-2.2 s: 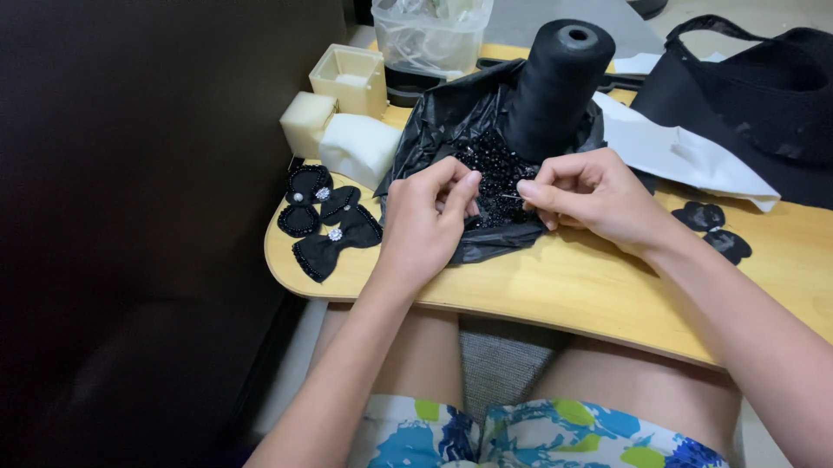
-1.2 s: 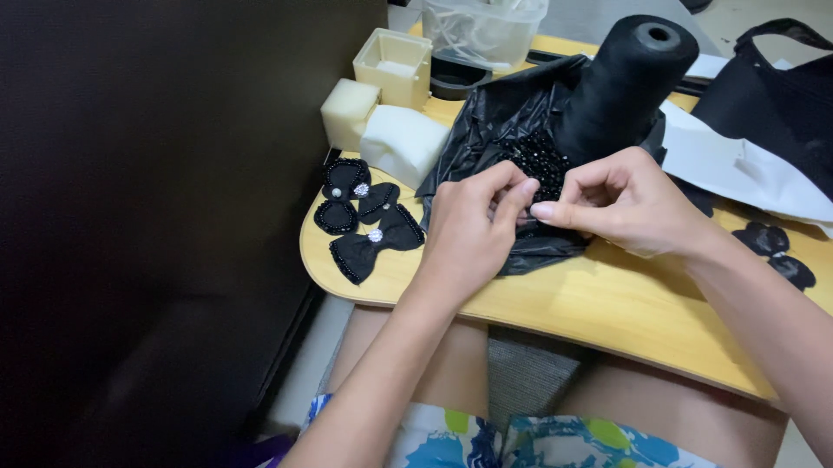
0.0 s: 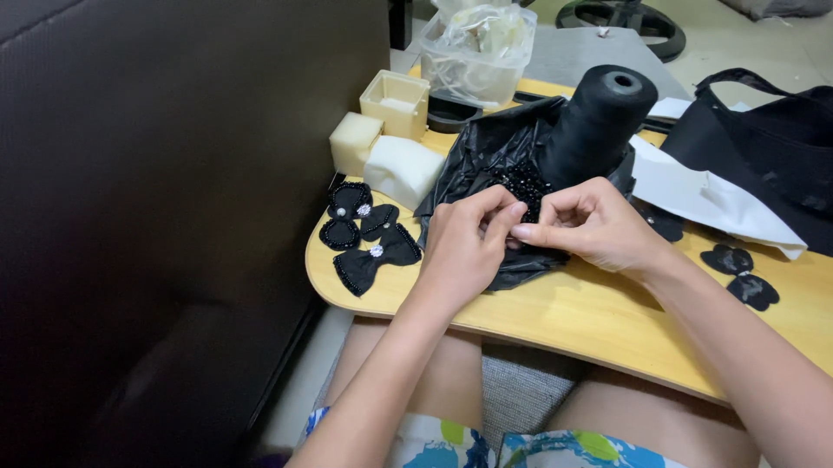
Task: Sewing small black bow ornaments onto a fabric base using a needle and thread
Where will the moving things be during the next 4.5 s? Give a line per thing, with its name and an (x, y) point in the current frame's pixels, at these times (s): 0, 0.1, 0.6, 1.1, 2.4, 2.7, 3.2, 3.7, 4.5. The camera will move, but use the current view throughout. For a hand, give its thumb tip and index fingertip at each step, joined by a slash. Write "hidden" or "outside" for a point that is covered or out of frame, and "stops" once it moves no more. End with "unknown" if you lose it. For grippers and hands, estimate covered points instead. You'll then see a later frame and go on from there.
left hand: (521, 206)/(524, 224) (520, 206)/(522, 224) (517, 205)/(512, 225) (504, 194)/(503, 219) (501, 199)/(501, 225) stops
right hand: (519, 237)/(536, 245) (522, 236)/(539, 244) (518, 232)/(557, 252) (596, 199)/(579, 218) (643, 243)/(668, 277) (645, 243)/(676, 281) (645, 240)/(685, 283) (650, 246)/(667, 254) (652, 247)/(669, 263)

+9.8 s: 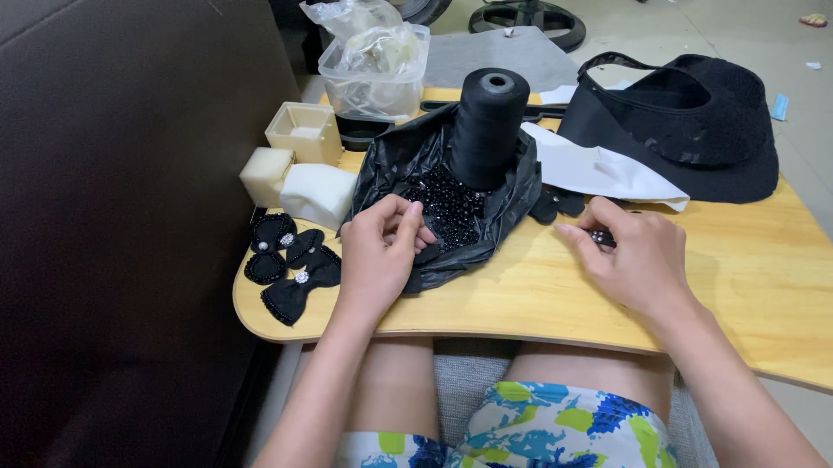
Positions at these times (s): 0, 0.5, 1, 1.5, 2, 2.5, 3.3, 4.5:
black beaded fabric bow: hidden hidden hidden hidden (417, 262) (417, 262) (417, 262) (409, 228)
black metal thread snips: (601, 237) (601, 237) (605, 237) (591, 237) (587, 235) (557, 241) stops
left hand: (419, 206)/(423, 229) (419, 205)/(423, 228) (418, 204)/(423, 229) (419, 204)/(423, 229) (418, 186)/(428, 212) (363, 203)/(369, 225) (385, 238)/(375, 252) (386, 231)/(372, 222)
right hand: (564, 227)/(587, 237) (564, 226)/(588, 237) (568, 223)/(594, 237) (553, 234)/(581, 232) (532, 239)/(555, 214) (411, 221)/(411, 238) (592, 202)/(590, 215) (437, 194)/(424, 205)

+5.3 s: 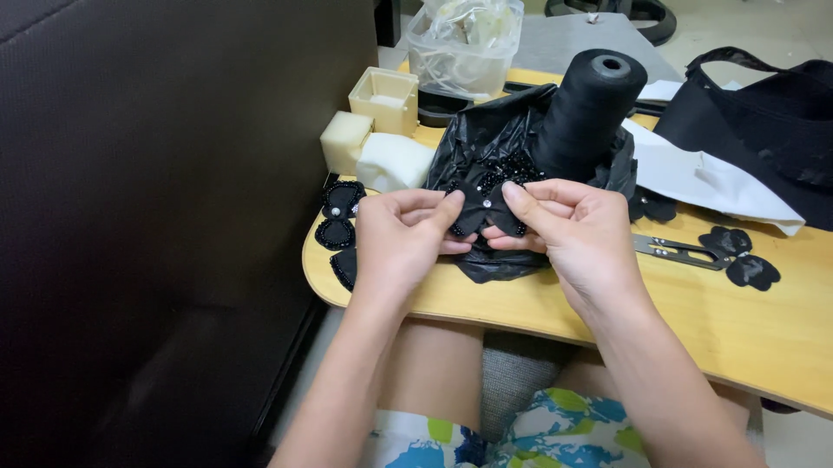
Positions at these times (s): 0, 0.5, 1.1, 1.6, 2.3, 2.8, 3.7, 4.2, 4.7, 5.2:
black beaded fabric bow: (485, 207) (494, 199) (494, 199) (496, 201) (498, 204) (523, 204) (523, 209) (520, 212) stops
left hand: (463, 195)/(461, 204) (448, 220)/(457, 216) (448, 215)/(457, 214) (454, 218)/(460, 218) (461, 221)/(463, 222) (487, 214)/(488, 211) (486, 222)/(487, 220) (486, 223)/(488, 225) stops
right hand: (505, 193)/(502, 192) (515, 185)/(508, 192) (511, 185)/(504, 192) (513, 186)/(507, 195) (516, 188)/(511, 195) (544, 183)/(540, 195) (546, 187)/(536, 201) (543, 191)/(534, 205) stops

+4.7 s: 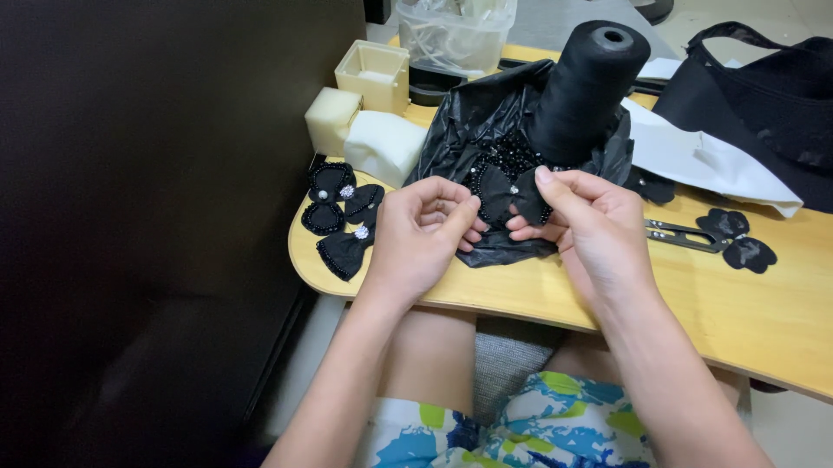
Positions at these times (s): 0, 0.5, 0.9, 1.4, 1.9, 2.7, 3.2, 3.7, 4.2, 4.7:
left hand: (476, 203)/(480, 210) (477, 202)/(479, 209) (478, 202)/(478, 209) (477, 205)/(478, 209) (479, 205)/(479, 206) (485, 203)/(482, 203) (483, 198)/(480, 192) (483, 206)/(478, 198) (481, 211)/(479, 201) (477, 213)/(478, 206)

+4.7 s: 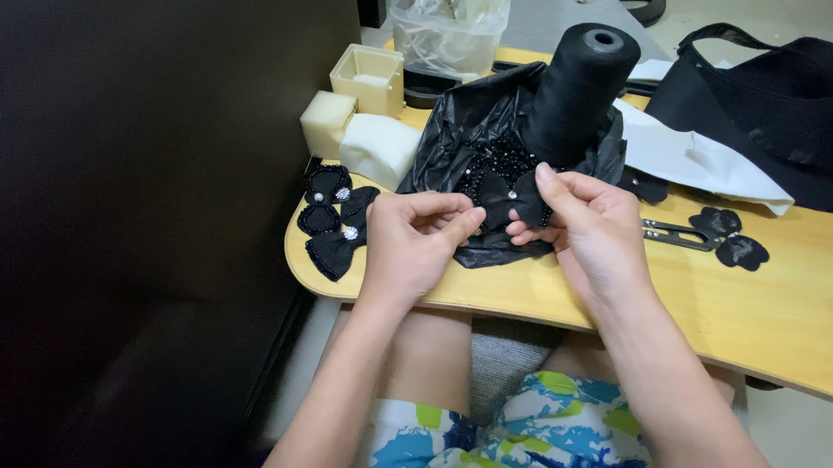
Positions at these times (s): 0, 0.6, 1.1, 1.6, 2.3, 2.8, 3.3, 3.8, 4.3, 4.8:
black beaded fabric bow: (512, 198) (509, 198) (512, 193) (512, 193) (510, 193) (517, 190) (516, 191) (509, 194) (346, 177) (348, 189)
left hand: (472, 215)/(473, 207) (470, 213)/(470, 202) (476, 205)/(472, 197) (481, 210)/(479, 201) (477, 205)/(477, 200) (480, 212)/(483, 196) (477, 204)/(483, 201) (463, 207)/(472, 206) (306, 188)/(308, 205) (300, 204)/(297, 217)
right hand: (536, 169)/(525, 189) (537, 170)/(523, 191) (537, 169)/(525, 189) (536, 168)/(524, 188) (532, 172)/(521, 190) (539, 167)/(528, 187) (539, 168)/(528, 191) (533, 171)/(523, 192) (506, 188)/(492, 202) (508, 185)/(494, 202)

